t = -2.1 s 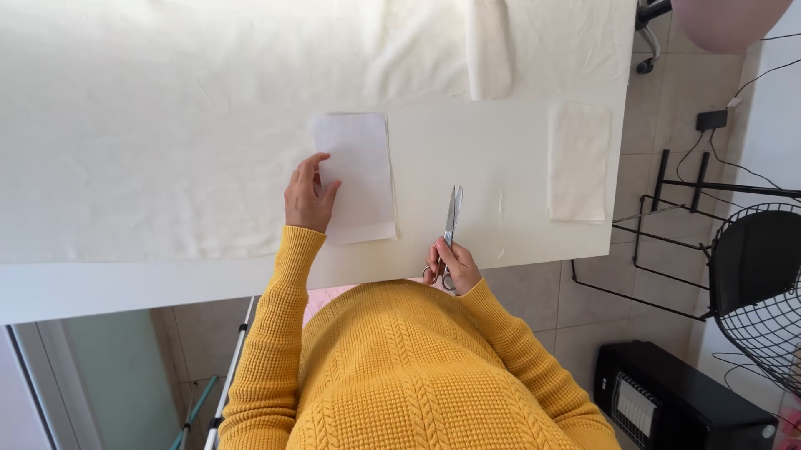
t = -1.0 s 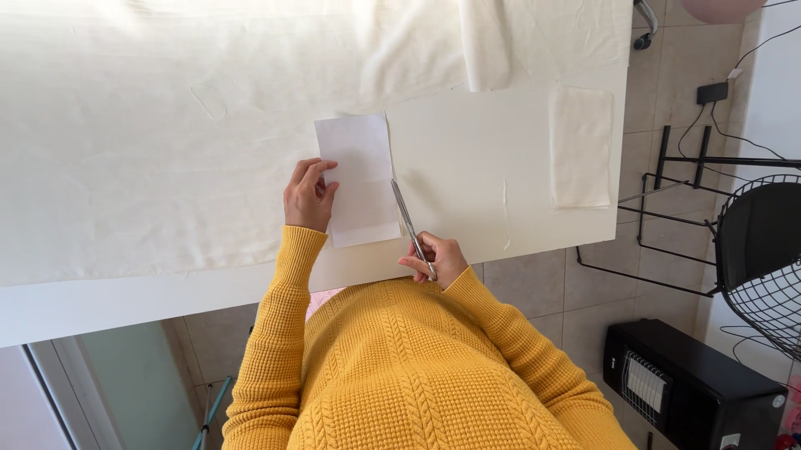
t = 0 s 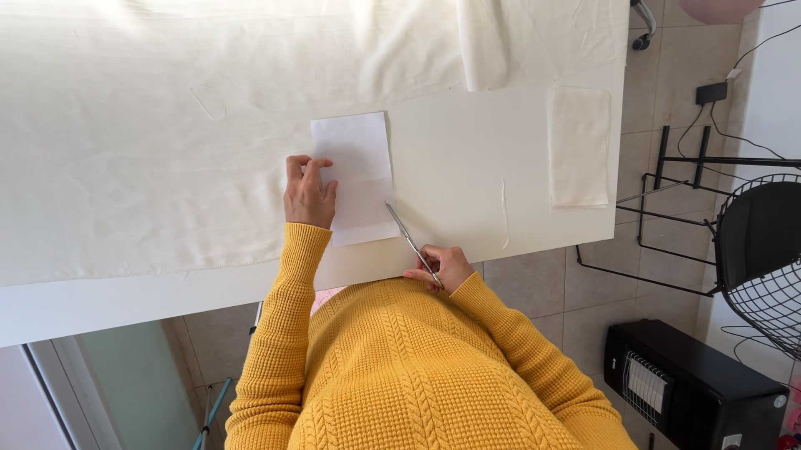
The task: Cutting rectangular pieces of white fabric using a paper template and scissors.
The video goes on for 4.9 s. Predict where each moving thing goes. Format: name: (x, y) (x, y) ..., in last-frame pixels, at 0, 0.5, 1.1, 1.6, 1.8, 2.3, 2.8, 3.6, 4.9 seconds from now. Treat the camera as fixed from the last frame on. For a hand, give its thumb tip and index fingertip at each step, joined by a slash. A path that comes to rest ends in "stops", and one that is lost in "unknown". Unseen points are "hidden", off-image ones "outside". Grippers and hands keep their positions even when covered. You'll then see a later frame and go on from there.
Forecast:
metal scissors: (413, 246) (423, 273) (431, 265) (433, 261) (433, 260) (432, 242) (433, 236) (433, 225) (432, 190)
left hand: (331, 185)/(326, 165) (335, 182)/(330, 177) (390, 233)/(396, 221) (389, 233)/(395, 217) (387, 233)/(394, 219) (385, 233)/(393, 222) (383, 233)/(396, 223) (380, 235)/(394, 227) (379, 237)/(395, 230)
right hand: (405, 274)/(422, 272) (418, 301)/(432, 296) (413, 288)/(422, 290) (417, 279)/(427, 282) (416, 281)/(427, 284) (415, 265)/(424, 269) (415, 259)/(426, 264) (415, 248)/(427, 255) (414, 212)/(425, 220)

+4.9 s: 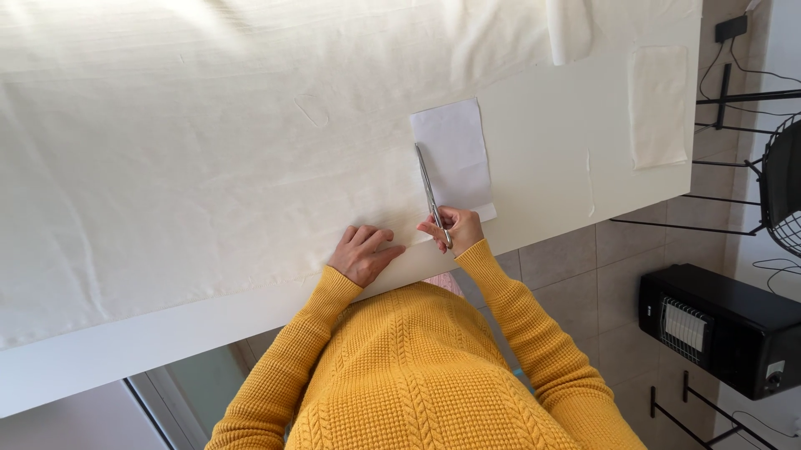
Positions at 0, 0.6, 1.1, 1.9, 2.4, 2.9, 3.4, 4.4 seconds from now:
metal scissors: (432, 200) (429, 188) (429, 177) (464, 216) (504, 169) (455, 108) (374, 127) (523, 116)
left hand: (385, 257)/(400, 248) (386, 259)/(401, 249) (386, 259)/(401, 249) (388, 255)/(400, 246) (407, 247)/(415, 226) (443, 224)/(424, 196) (447, 221)/(421, 191) (451, 218)/(424, 189)
right hand: (416, 226)/(429, 231) (415, 216)/(427, 221) (412, 204)/(425, 209) (457, 255)/(458, 242) (501, 213)/(503, 193) (466, 148)/(474, 133) (398, 151)/(396, 132) (556, 139)/(564, 112)

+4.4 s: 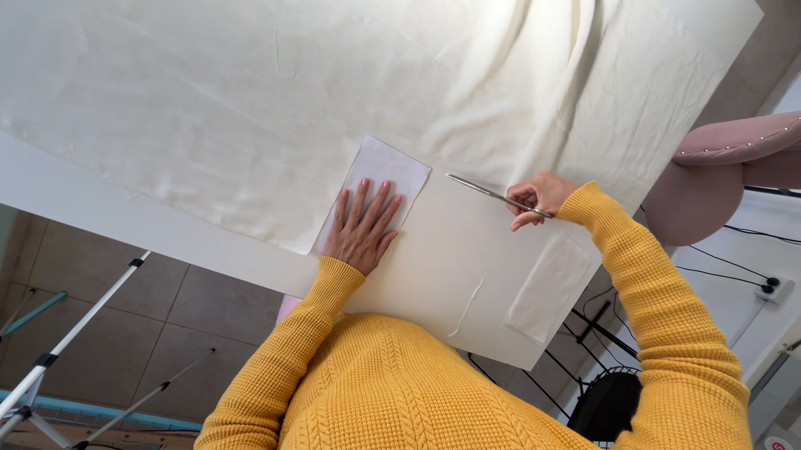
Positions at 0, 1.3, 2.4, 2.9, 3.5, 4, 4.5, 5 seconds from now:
metal scissors: (497, 196) (454, 177) (427, 164) (467, 151) (429, 167) (420, 155) (400, 174) (413, 222)
white paper template: (373, 202) (373, 202) (373, 202) (378, 214) (375, 216) (370, 209) (377, 230) (369, 255)
left hand: (398, 232)/(396, 193) (401, 235)/(399, 195) (401, 237)/(399, 196) (401, 249)/(403, 209) (393, 245)/(387, 204) (346, 297)/(363, 271) (356, 303)/(370, 278) (348, 301)/(366, 282)
right hand: (508, 228)/(522, 214) (461, 213)/(484, 196) (434, 201)/(459, 186) (448, 190)/(465, 180) (415, 195)/(441, 180) (411, 192)/(431, 171) (408, 193)/(417, 181) (416, 220)/(415, 214)

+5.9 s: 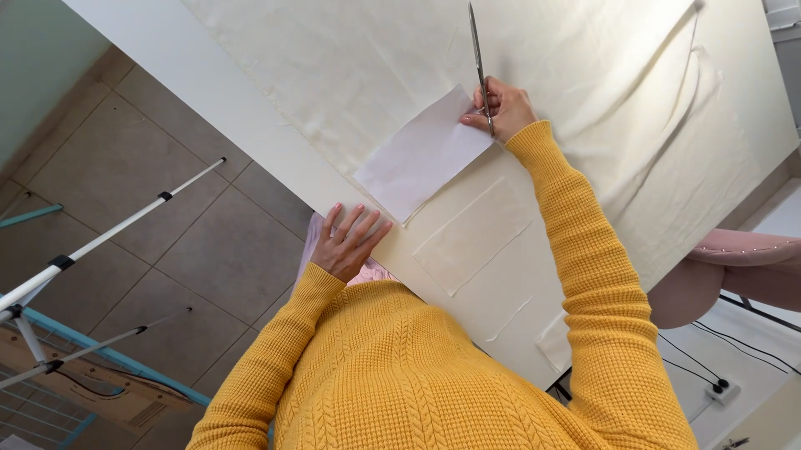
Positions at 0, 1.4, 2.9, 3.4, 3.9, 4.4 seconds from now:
metal scissors: (481, 72) (460, 79) (479, 125) (534, 185) (525, 170) (520, 167)
left hand: (371, 237)/(387, 221) (379, 236)/(395, 212) (432, 186)/(445, 150) (437, 187)/(452, 153) stops
right hand: (462, 121)/(484, 108) (460, 116)/(472, 91) (473, 161)/(485, 138) (532, 216)/(540, 209) (522, 204)/(537, 199) (516, 201)/(533, 196)

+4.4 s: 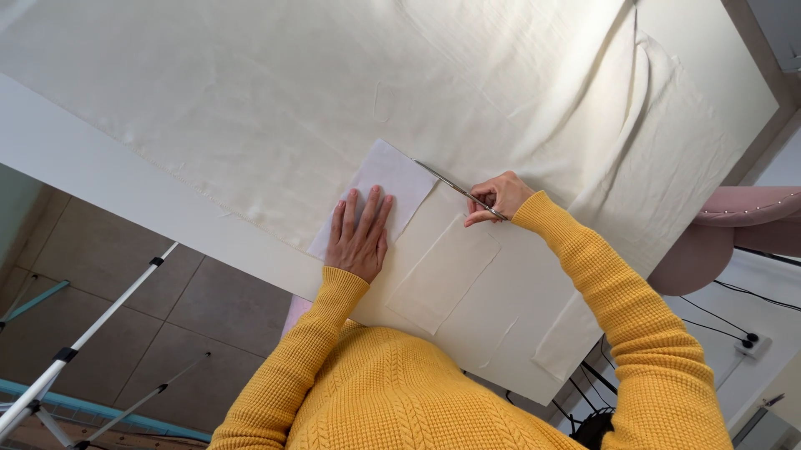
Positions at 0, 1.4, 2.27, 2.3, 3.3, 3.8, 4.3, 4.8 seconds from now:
metal scissors: (462, 190) (432, 172) (445, 252) (441, 262) (385, 287) (387, 280) (387, 274) (392, 265)
left hand: (382, 229)/(386, 194) (382, 235)/(386, 199) (387, 229)/(386, 194) (389, 230)/(387, 194) (366, 269)/(395, 252) (364, 273)/(393, 250) stops
right hand: (465, 225)/(482, 216) (436, 208)/(454, 198) (438, 285)/(452, 282) (434, 293)/(449, 290) (364, 301)/(366, 305) (363, 294)/(367, 302) (364, 290)/(366, 297) (370, 278)/(372, 288)

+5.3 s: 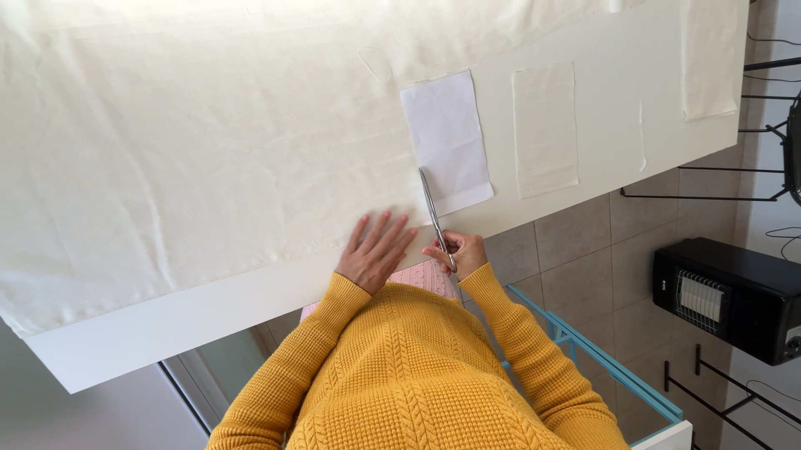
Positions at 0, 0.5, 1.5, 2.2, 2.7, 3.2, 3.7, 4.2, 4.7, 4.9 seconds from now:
metal scissors: (436, 220) (434, 211) (432, 188) (428, 171) (422, 157) (422, 150) (454, 171) (484, 171) (594, 112) (587, 113)
white paper template: (447, 143) (447, 143) (447, 143) (447, 143) (447, 143) (447, 143) (447, 143) (420, 157) (398, 176) (398, 186)
left hand: (406, 260)/(415, 228) (400, 260)/(410, 230) (396, 260)/(404, 238) (396, 259)/(403, 243) (394, 258)/(402, 242) (395, 259)/(402, 242) (394, 238)/(407, 221) (427, 113)/(425, 85) (424, 123)/(420, 105) (425, 130)/(421, 119)
right hand: (422, 250)/(434, 252) (419, 239)/(432, 243) (417, 215)/(429, 220) (410, 196)/(421, 203) (404, 184)/(416, 192) (402, 176)/(416, 185) (440, 193)/(454, 176) (463, 190)/(479, 168) (586, 154)/(605, 113) (586, 153)/(600, 117)

